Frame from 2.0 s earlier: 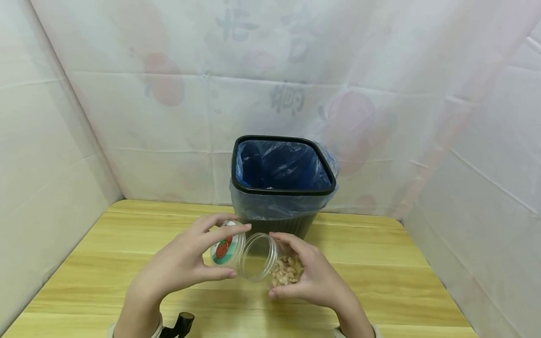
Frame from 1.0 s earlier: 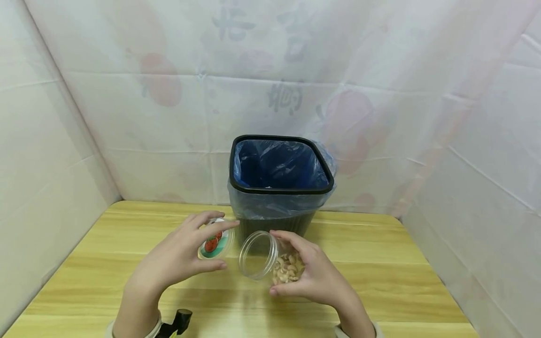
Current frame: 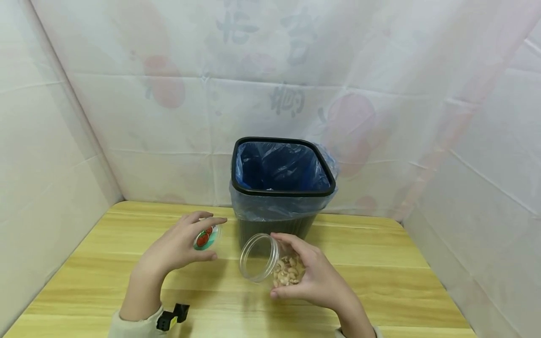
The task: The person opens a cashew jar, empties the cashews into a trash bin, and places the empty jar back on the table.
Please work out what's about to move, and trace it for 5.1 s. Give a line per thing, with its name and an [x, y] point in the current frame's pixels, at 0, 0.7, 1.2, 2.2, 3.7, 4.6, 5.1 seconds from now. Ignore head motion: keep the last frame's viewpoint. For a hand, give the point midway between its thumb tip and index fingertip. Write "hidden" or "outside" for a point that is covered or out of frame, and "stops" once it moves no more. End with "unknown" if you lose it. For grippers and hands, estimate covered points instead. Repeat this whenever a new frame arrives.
round jar lid with red and teal label: [205, 238] [204, 241] [203, 243] [197, 247] [196, 253] [194, 258] [194, 258]
left hand: [228, 240] [224, 243] [221, 247] [211, 252] [213, 259] [229, 211] [252, 195]

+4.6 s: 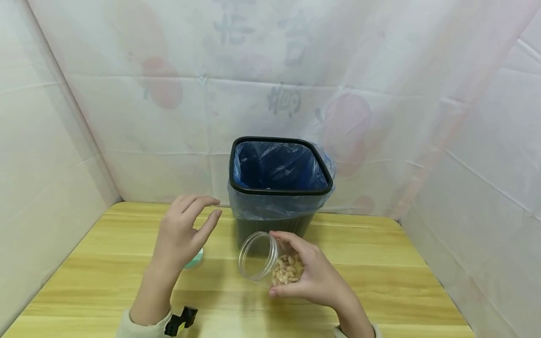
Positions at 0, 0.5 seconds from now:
left hand: [227, 211] [249, 194]

